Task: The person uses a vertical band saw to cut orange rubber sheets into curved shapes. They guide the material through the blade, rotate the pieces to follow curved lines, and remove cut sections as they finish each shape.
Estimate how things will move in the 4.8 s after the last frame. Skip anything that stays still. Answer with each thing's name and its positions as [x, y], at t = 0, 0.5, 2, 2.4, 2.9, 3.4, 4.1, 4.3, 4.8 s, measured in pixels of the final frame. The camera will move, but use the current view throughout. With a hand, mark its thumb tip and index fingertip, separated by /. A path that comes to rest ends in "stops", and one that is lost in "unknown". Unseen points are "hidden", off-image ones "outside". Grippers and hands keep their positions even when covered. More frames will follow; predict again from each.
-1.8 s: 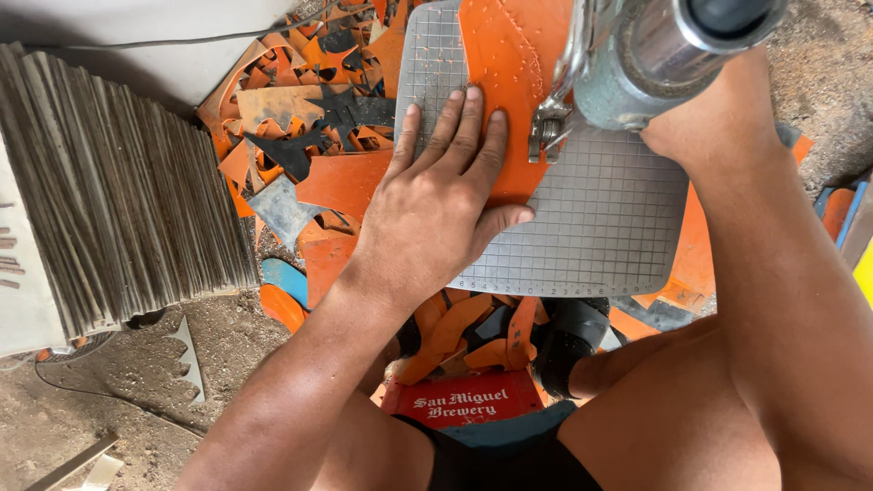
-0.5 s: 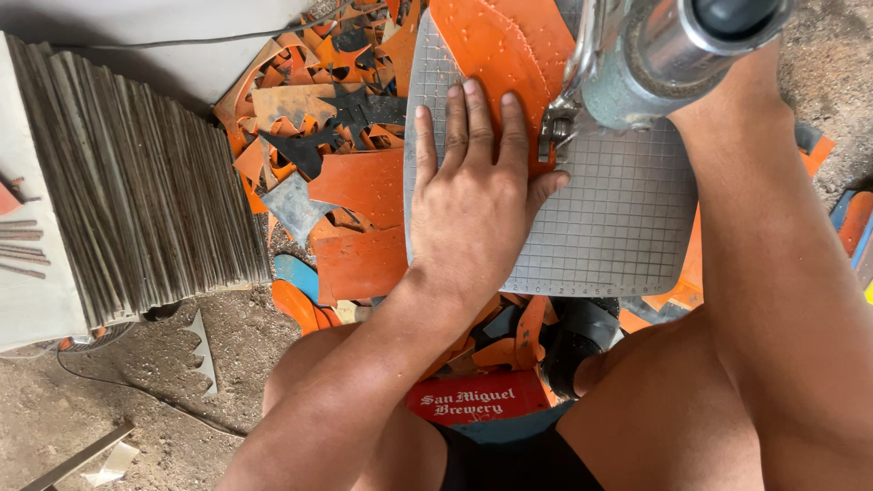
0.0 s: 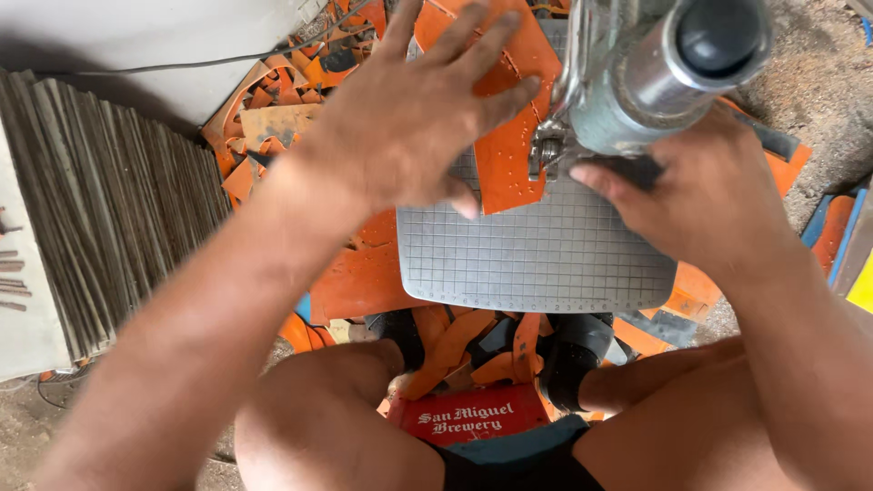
curved orange rubber piece: [502, 95] [499, 107] [462, 120] [464, 147] [466, 166] [468, 163] [474, 141] [476, 135] [473, 103]
left hand: [467, 206]/[530, 82] [475, 175]/[522, 32] [498, 199]/[404, 96] [520, 213]/[397, 153] [496, 231]/[412, 184] [503, 225]/[429, 175] [504, 197]/[435, 144] [504, 190]/[436, 135] [473, 143]/[408, 103]
right hand: [592, 170]/[612, 128] [601, 193]/[623, 157] [615, 268]/[626, 228] [559, 263]/[565, 219] [561, 255]/[569, 205] [560, 232]/[569, 193] [558, 204]/[567, 165] [558, 197]/[567, 157] [559, 193]/[599, 137]

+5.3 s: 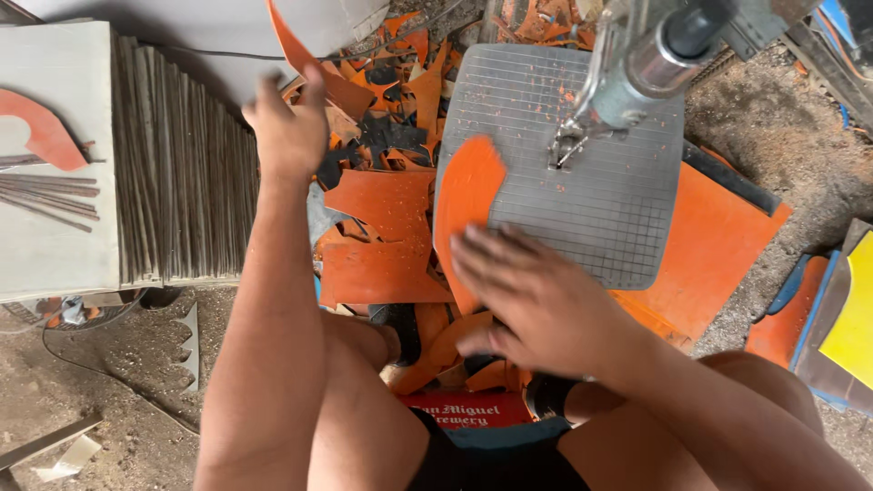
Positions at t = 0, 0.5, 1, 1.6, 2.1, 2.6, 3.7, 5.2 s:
curved orange rubber piece: [465, 205] [506, 326] stops
orange rubber offcut: [316, 71] [351, 106] stops
large orange rubber sheet: [382, 237] [382, 237] [354, 188] [438, 392] [672, 464] [700, 379] [613, 300] [713, 201]
left hand: [334, 65]/[291, 60] [403, 270]/[364, 221] [342, 218]/[323, 212] [274, 281]/[242, 275] [475, 373]/[442, 360] [601, 462]/[608, 406] [522, 345]/[510, 227] [553, 298]/[540, 220]
right hand: [465, 351]/[468, 258] [639, 358]/[618, 314] [633, 337]/[625, 299] [641, 369]/[640, 333] [655, 367]/[658, 319] [592, 344]/[631, 243] [554, 337]/[573, 234] [599, 212]/[592, 158]

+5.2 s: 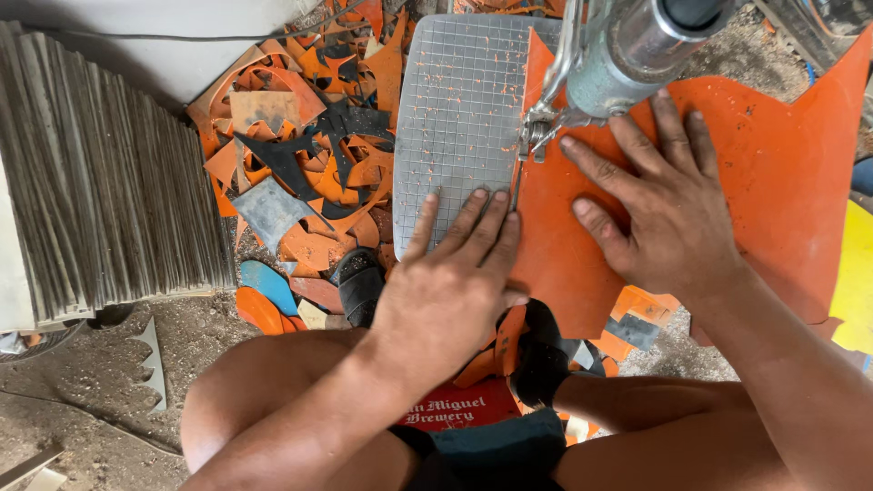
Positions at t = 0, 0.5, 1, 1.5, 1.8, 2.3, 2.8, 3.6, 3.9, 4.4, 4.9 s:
large orange rubber sheet: [709, 198] [707, 181] [704, 172] [706, 165] [708, 162] [699, 154] [698, 149] [703, 137] [695, 136] [697, 139] [702, 147]
left hand: [532, 305]/[514, 220] [527, 279]/[510, 227] [530, 262]/[516, 217] [528, 250]/[518, 202] [520, 242]/[517, 192] [534, 232]/[500, 218] [538, 221]/[499, 202] [537, 221]/[515, 202] [531, 214]/[516, 205] [539, 206]/[508, 182] [523, 197]/[504, 155]
right hand: [577, 204]/[567, 144] [583, 185]/[580, 131] [588, 174]/[590, 125] [594, 161]/[595, 119] [595, 154]/[598, 117] [609, 147]/[605, 118] [623, 142]/[625, 132] [574, 185]/[595, 118] [566, 178]/[599, 115] [567, 175]/[602, 119] [565, 172]/[610, 92]

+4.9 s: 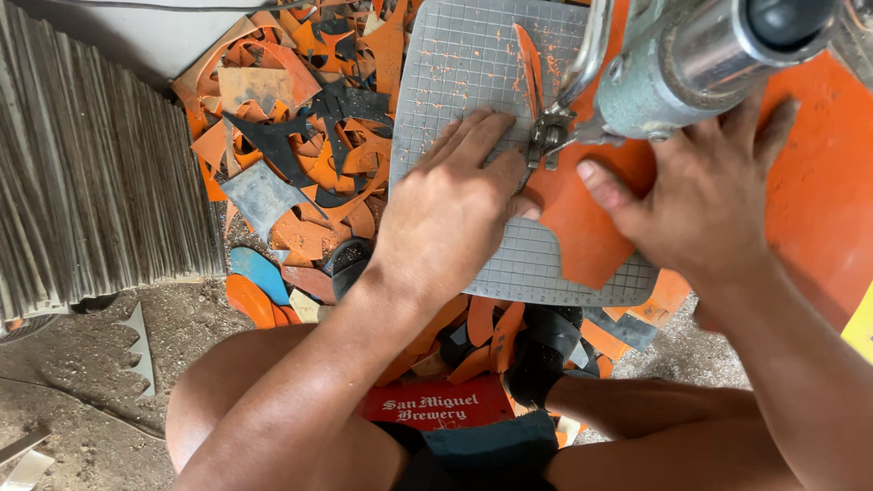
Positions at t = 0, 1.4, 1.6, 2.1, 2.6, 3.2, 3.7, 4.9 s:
large orange rubber sheet: [737, 164] [685, 286] [689, 289] [675, 292] [603, 324] [457, 310] [435, 292] [424, 234]
left hand: [531, 207]/[513, 160] [484, 261]/[495, 205] [483, 251]/[498, 196] [475, 233]/[498, 188] [469, 282]/[466, 208] [584, 432]/[516, 324] [531, 403]/[489, 292] [505, 355]/[479, 246]
right hand: [579, 180]/[633, 92] [526, 287]/[624, 135] [525, 279]/[627, 135] [519, 265]/[621, 137] [632, 221]/[678, 149] [584, 309]/[642, 237] [573, 373]/[599, 275] [573, 339]/[586, 247]

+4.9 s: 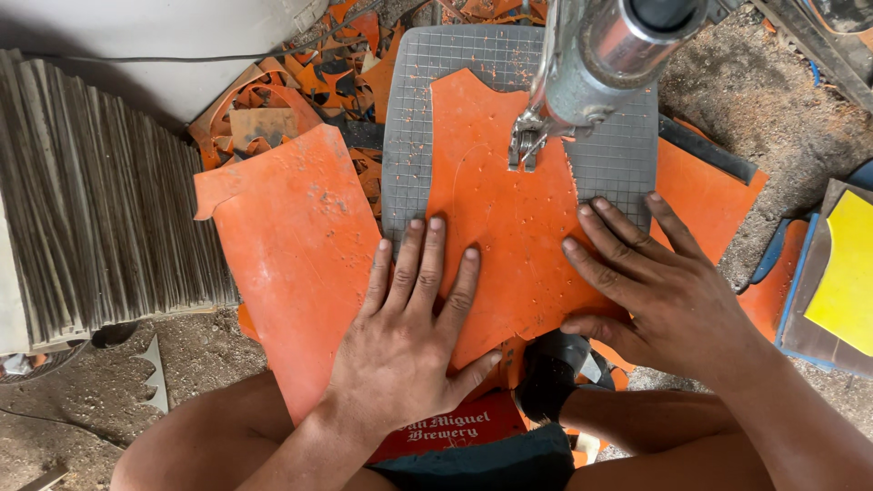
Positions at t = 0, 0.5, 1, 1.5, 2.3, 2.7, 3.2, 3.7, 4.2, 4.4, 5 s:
large orange rubber sheet: [416, 239] [419, 218] [417, 203] [416, 167] [417, 117] [420, 106] [429, 89] [440, 56] [452, 33] [453, 25] [454, 37]
left hand: [499, 351]/[467, 246] [500, 337]/[469, 228] [507, 315]/[474, 211] [487, 300]/[474, 184] [450, 261]/[462, 150] [443, 238]/[452, 147] [457, 216]/[452, 142] [452, 182]/[452, 122] [458, 145]/[456, 93] [463, 137]/[454, 80] [472, 139]/[490, 94]
right hand: [565, 333]/[570, 243] [565, 316]/[570, 227] [568, 298]/[575, 205] [547, 290]/[569, 201] [515, 272]/[558, 191] [512, 254]/[557, 175] [518, 227]/[561, 149] [511, 206]/[569, 146] [500, 181]/[562, 121] [502, 194]/[564, 123] [555, 222]/[556, 140]

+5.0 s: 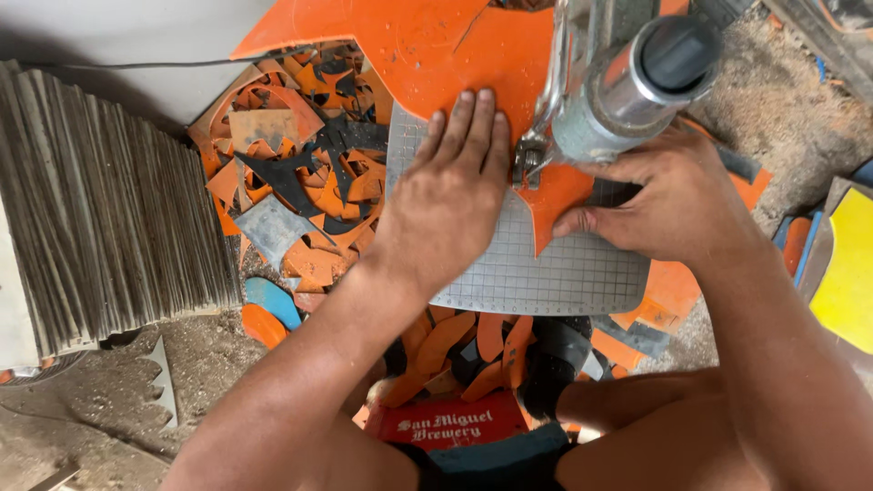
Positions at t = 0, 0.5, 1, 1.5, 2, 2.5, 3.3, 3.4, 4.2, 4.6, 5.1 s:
large orange rubber sheet: [457, 55] [475, 44] [453, 34] [450, 22] [348, 98] [345, 104] [351, 93] stops
pointed orange rubber piece: [559, 198] [559, 193] [562, 193] [552, 187] [580, 197] [564, 192] [562, 190] [559, 190] [568, 181] stops
left hand: [476, 157]/[493, 111] [504, 159]/[519, 95] [471, 148]/[442, 38] [479, 101]/[469, 32] [438, 191]/[417, 152] [440, 183]/[443, 118] stops
right hand: [559, 238]/[560, 157] [552, 238]/[564, 158] [562, 236]/[558, 143] [567, 216]/[545, 125] [573, 264]/[571, 159] [561, 235]/[557, 149] [555, 232]/[562, 149] [550, 232]/[561, 146] [534, 227]/[567, 145] [537, 239]/[558, 147] [527, 232]/[565, 150]

